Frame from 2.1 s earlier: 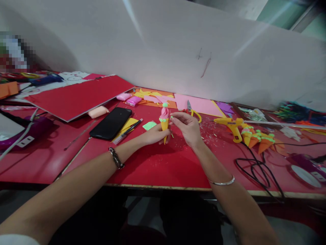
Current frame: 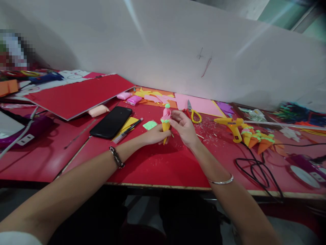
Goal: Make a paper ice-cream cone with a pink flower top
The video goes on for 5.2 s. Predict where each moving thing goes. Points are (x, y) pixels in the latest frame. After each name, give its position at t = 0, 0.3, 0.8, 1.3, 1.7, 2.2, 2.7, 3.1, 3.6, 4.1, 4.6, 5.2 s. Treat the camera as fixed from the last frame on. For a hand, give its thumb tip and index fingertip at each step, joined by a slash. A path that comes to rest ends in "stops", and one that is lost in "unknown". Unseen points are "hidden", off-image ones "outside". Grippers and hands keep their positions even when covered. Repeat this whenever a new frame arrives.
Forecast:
yellow paper ice-cream cone with pink top: (166, 122) (166, 122) (156, 112) (161, 114) (163, 116) (168, 119) (166, 117) (165, 114) stops
small clear plastic bag of beads: (170, 137) (170, 137) (160, 132) (163, 131) (167, 127) (169, 128) (167, 129) (167, 126) (166, 126) (165, 129) stops
left hand: (170, 134)/(168, 139) (170, 134)/(168, 139) (162, 123)/(163, 122) (166, 124)/(167, 125) (167, 126)/(165, 131) (168, 128)/(167, 129) (170, 124)/(165, 131) (170, 122)/(163, 129) stops
right hand: (169, 121)/(171, 113) (172, 119)/(171, 112) (169, 137)/(170, 133) (172, 131)/(170, 131) (172, 126)/(168, 120) (172, 125)/(169, 123) (171, 124)/(169, 123) (174, 124)/(169, 120) (171, 124)/(169, 120) (172, 120)/(170, 118) stops

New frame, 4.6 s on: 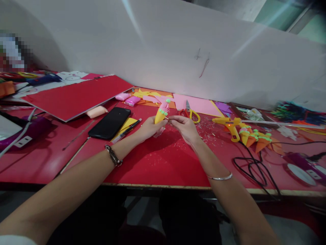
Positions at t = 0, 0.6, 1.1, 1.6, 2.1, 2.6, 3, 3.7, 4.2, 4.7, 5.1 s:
yellow paper ice-cream cone with pink top: (162, 113) (162, 113) (161, 112) (161, 112) (163, 113) (163, 113) (163, 113) (162, 113) (163, 112) (169, 120) (177, 118)
small clear plastic bag of beads: (162, 130) (162, 130) (161, 131) (161, 130) (162, 130) (163, 130) (165, 128) (162, 130) (162, 131) (169, 134) (168, 138)
left hand: (168, 120)/(162, 128) (168, 121)/(163, 127) (168, 120)/(161, 128) (167, 119)/(161, 128) (168, 121)/(162, 129) (168, 121)/(162, 129) (169, 121)/(162, 129) (169, 121)/(162, 128) (169, 121)/(161, 129) (171, 131)/(165, 136) (173, 135)/(170, 138)
right hand: (171, 121)/(169, 118) (172, 120)/(169, 118) (173, 119)/(169, 117) (171, 121)/(168, 117) (170, 122)/(166, 118) (170, 121)/(166, 119) (170, 121)/(169, 121) (172, 120)/(172, 118) (173, 119)/(172, 118) (177, 117)/(176, 118) (182, 112)/(182, 114)

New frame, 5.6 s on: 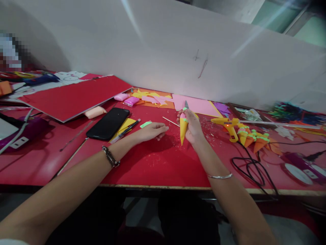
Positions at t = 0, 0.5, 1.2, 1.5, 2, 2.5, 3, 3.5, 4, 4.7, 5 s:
yellow paper ice-cream cone with pink top: (183, 122) (176, 126) (168, 125) (166, 126) (167, 124) (166, 121) (162, 120) (163, 121) (163, 121) stops
left hand: (170, 128)/(163, 136) (173, 133)/(174, 132) (167, 132)/(166, 134) (171, 133)/(167, 135) (173, 132)/(165, 135) (173, 126)/(165, 134) (173, 126)/(164, 132) (173, 129)/(169, 132) (174, 130)/(166, 134) (174, 132)/(172, 133) (174, 132)/(171, 135)
right hand: (186, 110)/(185, 112) (175, 114)/(175, 116) (171, 118)/(172, 120) (169, 120)/(170, 121) (175, 115)/(175, 112) (175, 116)/(175, 112) (172, 118)/(171, 115) (168, 121)/(166, 118) (167, 121)/(167, 113) stops

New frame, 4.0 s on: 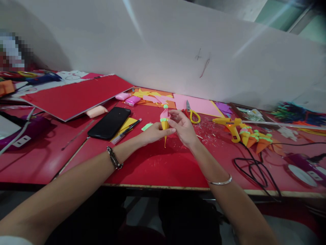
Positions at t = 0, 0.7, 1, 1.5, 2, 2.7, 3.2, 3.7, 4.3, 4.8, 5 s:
yellow paper ice-cream cone with pink top: (165, 120) (166, 121) (167, 121) (167, 118) (161, 112) (166, 118) (157, 111) (155, 112) stops
small clear plastic bag of beads: hidden hidden hidden hidden (161, 133) (168, 132) (162, 132) stops
left hand: (175, 130)/(168, 134) (176, 132)/(173, 133) (175, 132)/(172, 135) (169, 129)/(168, 132) (167, 124)/(167, 126) (170, 130)/(171, 132) (166, 120)/(166, 124) (169, 119)/(165, 129) (169, 120)/(165, 127) stops
right hand: (169, 121)/(169, 113) (169, 121)/(169, 112) (169, 119)/(169, 111) (177, 113)/(172, 113) (164, 128)/(160, 126) (169, 130)/(165, 128) (171, 120)/(171, 117) (170, 120)/(167, 118) (169, 122)/(165, 119) (170, 120)/(168, 121) (172, 119)/(170, 120)

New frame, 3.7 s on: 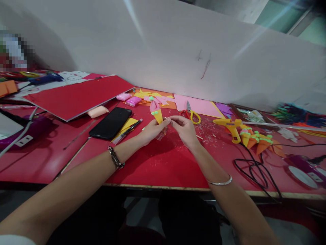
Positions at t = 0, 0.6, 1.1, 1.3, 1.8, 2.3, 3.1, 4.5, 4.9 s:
left hand: (170, 119)/(166, 129) (170, 120)/(166, 127) (169, 121)/(165, 127) (170, 121)/(165, 127) (170, 121)/(165, 127) (170, 122)/(166, 129) (171, 124)/(168, 130) (173, 127)/(170, 132) (174, 128)/(170, 134)
right hand: (171, 121)/(168, 118) (170, 123)/(166, 120) (171, 121)/(169, 122) (173, 119)/(171, 120) (178, 116)/(178, 116) (177, 116)/(174, 113) (179, 115)/(176, 113) (177, 115)/(176, 116) (175, 117)/(175, 114)

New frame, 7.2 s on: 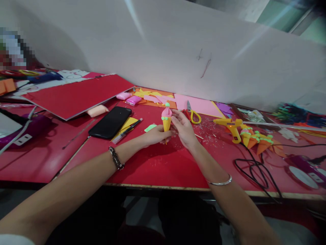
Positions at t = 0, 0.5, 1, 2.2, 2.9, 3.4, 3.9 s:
yellow paper ice-cream cone with pink top: (167, 119) (157, 114) (147, 110) (160, 116) (165, 119) stops
small clear plastic bag of beads: (166, 141) (163, 134) (160, 132) (165, 136) (166, 140) stops
left hand: (176, 133)/(173, 138) (171, 124)/(170, 129) (165, 115)/(163, 119) (173, 127)/(170, 133) (175, 134)/(173, 137) stops
right hand: (172, 117)/(171, 111) (173, 118)/(171, 116) (157, 164)/(153, 158) (173, 117)/(173, 115) (171, 119)/(167, 118) (171, 118)/(172, 113) (170, 120)/(169, 110)

